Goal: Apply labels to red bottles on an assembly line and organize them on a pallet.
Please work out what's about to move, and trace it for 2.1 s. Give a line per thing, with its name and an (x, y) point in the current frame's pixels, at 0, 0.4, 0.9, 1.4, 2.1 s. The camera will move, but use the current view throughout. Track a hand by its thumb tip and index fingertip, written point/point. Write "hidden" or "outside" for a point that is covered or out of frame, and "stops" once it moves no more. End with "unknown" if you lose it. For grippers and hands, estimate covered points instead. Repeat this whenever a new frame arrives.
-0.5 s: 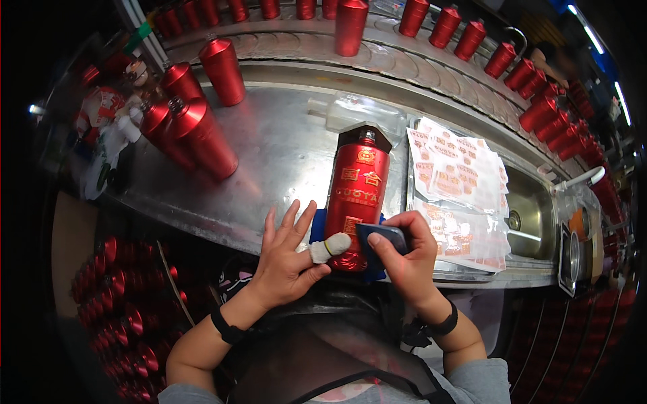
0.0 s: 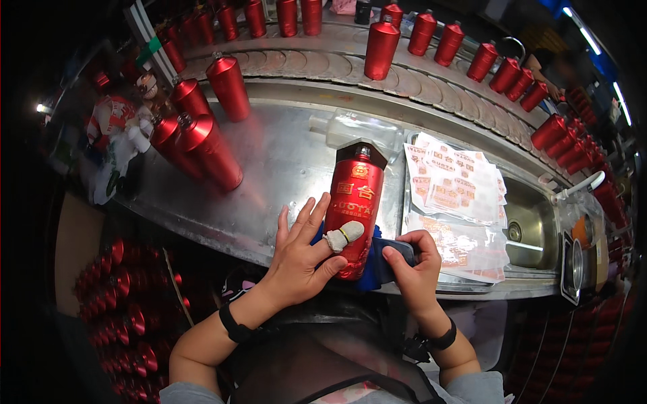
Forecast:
red bottle with gold label: (353, 214) (353, 212) (354, 216) (350, 239) (311, 238)
dark blue squeegee: (394, 252) (375, 262) hidden hidden (330, 229)
left hand: (347, 263)/(354, 232) (324, 274)/(329, 248) (352, 144)/(352, 163) (344, 150)/(350, 163) (283, 163)/(294, 158)
right hand: (386, 251)/(399, 242) (371, 257)/(382, 246) (372, 273)/(385, 249) (374, 294)/(377, 236) (325, 232)/(331, 205)

